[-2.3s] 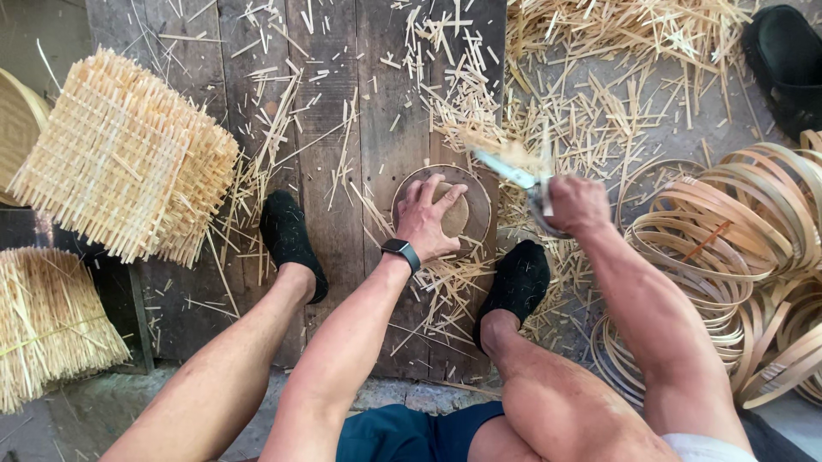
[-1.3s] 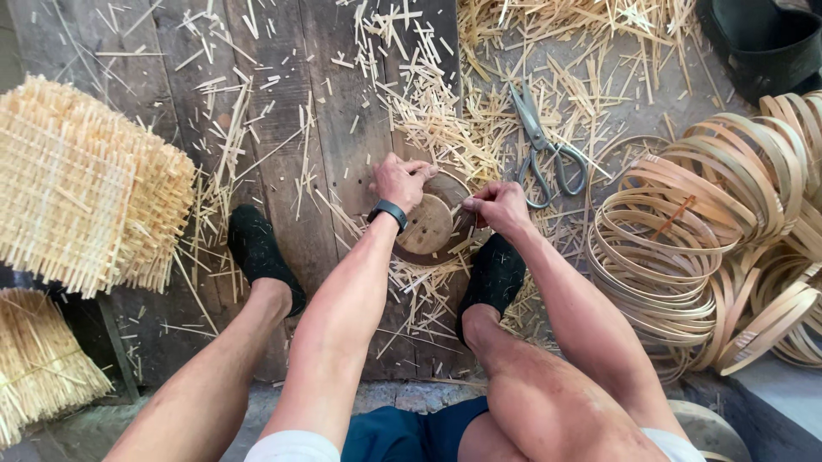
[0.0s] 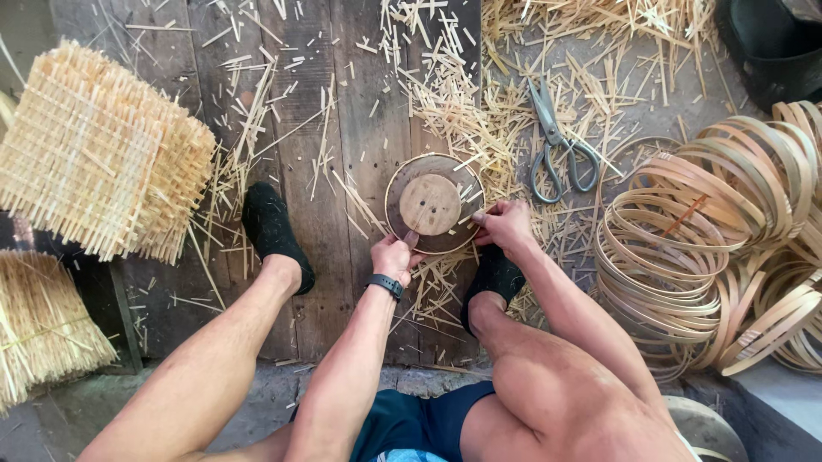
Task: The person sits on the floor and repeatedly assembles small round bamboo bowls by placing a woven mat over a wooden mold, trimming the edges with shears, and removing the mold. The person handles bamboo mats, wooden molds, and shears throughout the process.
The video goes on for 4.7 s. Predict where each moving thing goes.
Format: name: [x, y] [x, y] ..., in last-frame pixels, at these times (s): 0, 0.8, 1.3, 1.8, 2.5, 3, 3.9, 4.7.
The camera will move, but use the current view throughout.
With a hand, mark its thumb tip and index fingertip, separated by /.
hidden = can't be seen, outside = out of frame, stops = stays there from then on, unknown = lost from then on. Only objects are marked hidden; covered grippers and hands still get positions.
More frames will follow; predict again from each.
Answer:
round wooden mold: [433, 204] [453, 189] [447, 177] [516, 192] [435, 196] [394, 169] [394, 169] hidden
small round bamboo bowl: [434, 205] [446, 175] [442, 153] [404, 222] outside stops
square woven bamboo mat: [77, 148] [77, 148] [77, 148] [77, 148] [77, 148] [66, 125] [124, 43] [410, 163]
left hand: [412, 234]/[413, 228] [423, 203]/[418, 177] [416, 162]/[423, 146] [356, 221]/[362, 229] [404, 171]/[403, 168] [123, 154]/[97, 145] [198, 150]/[191, 123] [369, 178]/[364, 172]
right hand: [475, 215]/[479, 219] [457, 201]/[481, 169] [445, 185]/[482, 165] [536, 200]/[533, 169] [482, 193]/[463, 196] [469, 194]/[460, 197] [485, 164]/[458, 172] [466, 170]/[471, 162]

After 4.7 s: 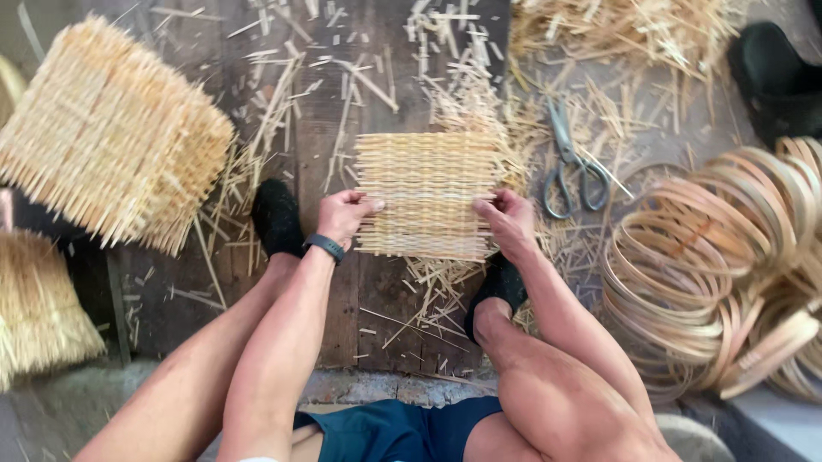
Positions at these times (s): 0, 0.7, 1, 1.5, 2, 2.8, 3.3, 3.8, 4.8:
thin bamboo ring: hidden [778, 365] [811, 372] [801, 364] outside [470, 198] [461, 180] [472, 285] [458, 209]
left hand: [379, 205]/[373, 198] [329, 179]/[311, 167] [320, 169]/[299, 155] [325, 173]/[311, 160] [361, 161]/[352, 146] [355, 119]/[361, 153] [344, 147]/[387, 152] [407, 161]/[435, 213] [369, 132]/[390, 164]
right hand: [476, 203]/[480, 196] [770, 373]/[787, 379] [780, 381]/[807, 384] [765, 350]/[799, 342] outside [582, 125]/[562, 186] [616, 128]/[582, 176] [442, 228]/[448, 209] [565, 151]/[551, 193]

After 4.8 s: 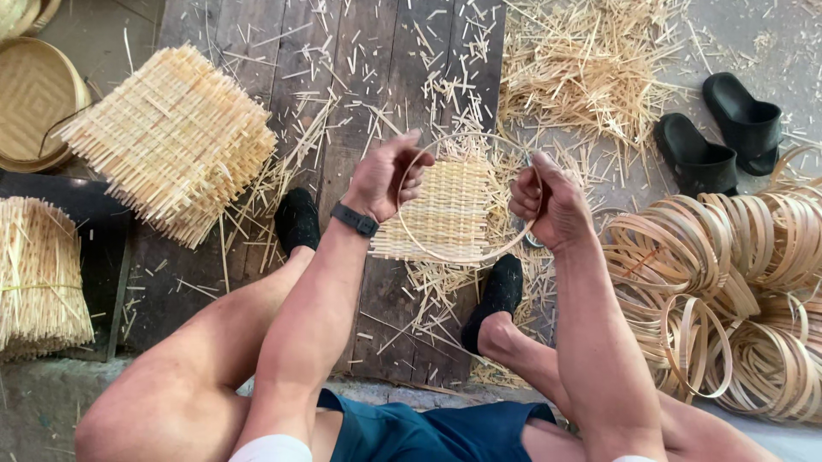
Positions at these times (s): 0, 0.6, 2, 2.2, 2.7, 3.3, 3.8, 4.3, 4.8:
square woven bamboo mat: [434, 208] [434, 208] [434, 208] [434, 208] [434, 208] [434, 208] [433, 189] [435, 190] [429, 200]
thin bamboo ring: [469, 198] [458, 241] [421, 219] [422, 217] [424, 216] [426, 221] [431, 206] [431, 200] [429, 214]
left hand: [412, 136]/[422, 162] [433, 179]/[420, 200] [379, 214]/[376, 204] [379, 212]/[375, 205] [383, 211]/[378, 206] [385, 214]/[380, 213] [423, 172]/[426, 162] [421, 164]/[419, 163] [420, 167]/[416, 177]
right hand: [543, 155]/[535, 184] [490, 178]/[498, 202] [465, 214]/[469, 207] [466, 213]/[471, 208] [465, 211]/[471, 207] [467, 219]/[471, 214] [399, 243]/[412, 190] [410, 248]/[404, 208] [438, 167]/[439, 174]

